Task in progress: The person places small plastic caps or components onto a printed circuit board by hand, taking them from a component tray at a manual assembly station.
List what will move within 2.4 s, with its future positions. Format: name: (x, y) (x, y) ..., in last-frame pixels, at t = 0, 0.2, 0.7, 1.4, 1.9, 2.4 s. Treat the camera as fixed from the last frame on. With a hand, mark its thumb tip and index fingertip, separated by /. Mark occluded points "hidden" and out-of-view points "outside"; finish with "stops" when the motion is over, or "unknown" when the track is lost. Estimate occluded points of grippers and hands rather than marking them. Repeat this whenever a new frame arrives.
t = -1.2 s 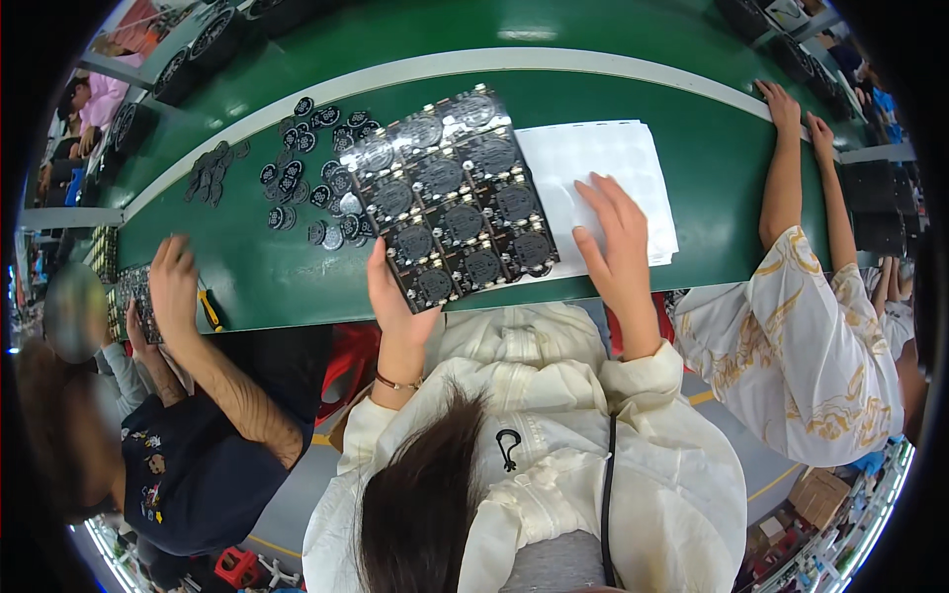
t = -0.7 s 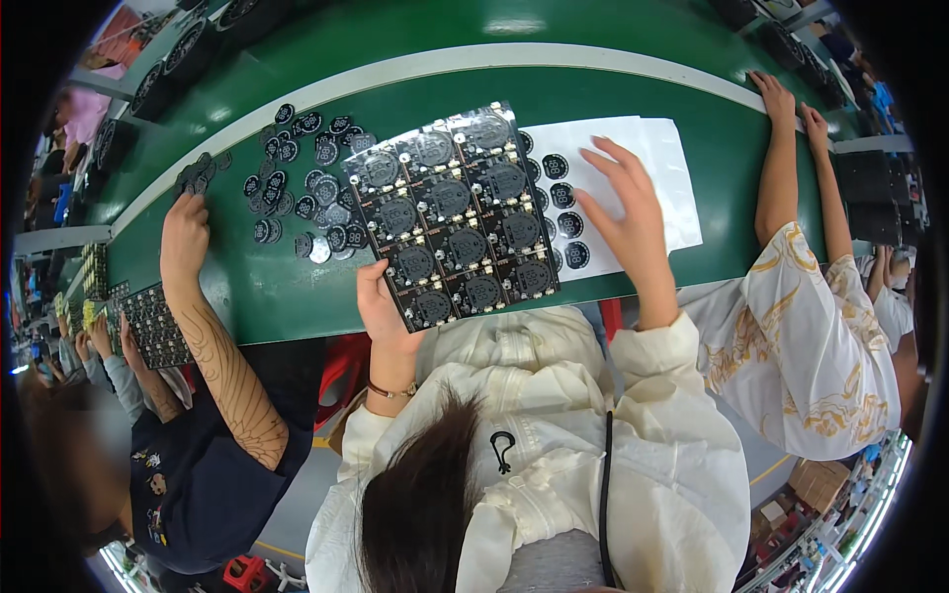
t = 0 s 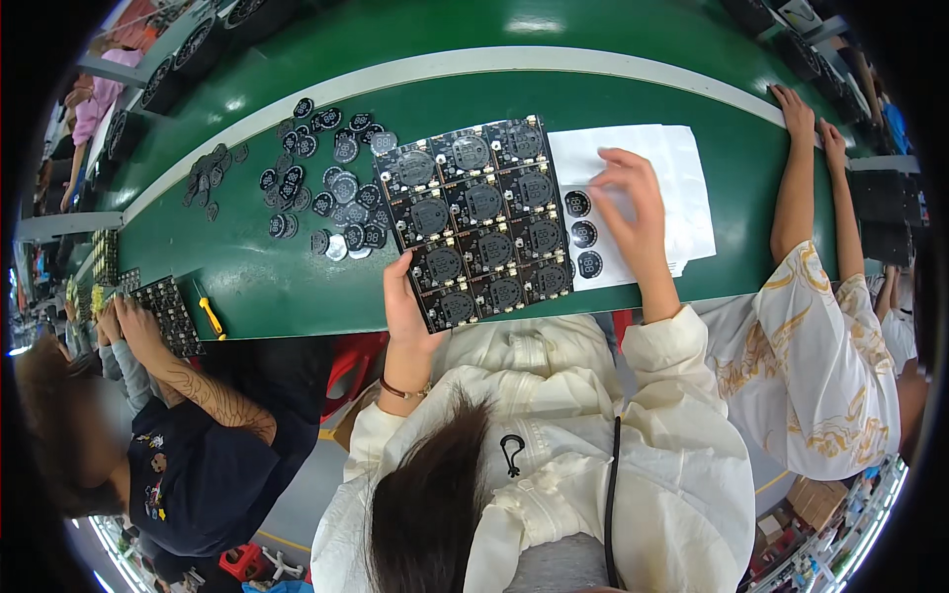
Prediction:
black circuit board panel: (479, 224) (478, 228) (509, 255) (510, 263) (499, 253) (455, 244)
round black display cap: (605, 179) (616, 182) (610, 188) (610, 195) (581, 174) (483, 136)
left hand: (399, 254)/(438, 232) (398, 262)/(439, 237) (394, 318)/(434, 276) (387, 334)/(429, 281) (389, 316)/(432, 273) (361, 292)/(394, 253)
right hand: (597, 191)/(600, 170) (620, 188)/(628, 169) (627, 198)/(642, 181) (625, 205)/(641, 184) (637, 171)/(657, 159) (583, 221)/(593, 187)

